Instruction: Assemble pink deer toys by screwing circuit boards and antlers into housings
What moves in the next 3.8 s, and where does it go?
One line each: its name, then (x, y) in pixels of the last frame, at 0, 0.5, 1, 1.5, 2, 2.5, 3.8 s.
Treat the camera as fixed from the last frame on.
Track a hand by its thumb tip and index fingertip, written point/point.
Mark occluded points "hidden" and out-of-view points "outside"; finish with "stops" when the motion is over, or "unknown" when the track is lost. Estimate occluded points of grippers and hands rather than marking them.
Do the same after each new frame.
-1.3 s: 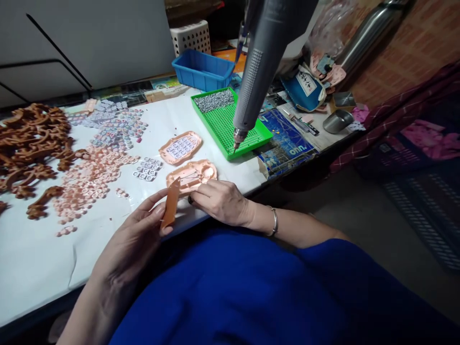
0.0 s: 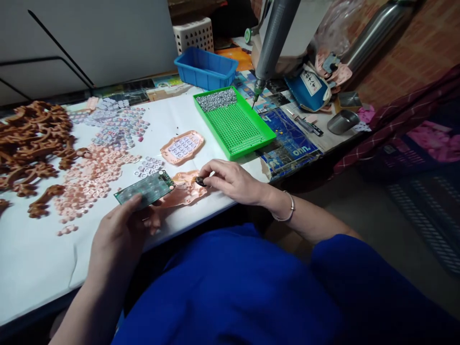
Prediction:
green and brown circuit board: (145, 190) (143, 190) (146, 189) (148, 188) (146, 190) (173, 157) (213, 160)
left hand: (152, 195)/(153, 198) (157, 199)/(147, 202) (159, 199)/(150, 202) (160, 196)/(153, 199) (153, 197)/(148, 201) (181, 191)/(160, 173) (195, 184)/(195, 189)
right hand: (203, 176)/(201, 179) (198, 176)/(196, 178) (193, 176)/(199, 181) (194, 178)/(195, 180) (190, 176)/(193, 179) (179, 161)/(184, 163) (206, 164)/(212, 163)

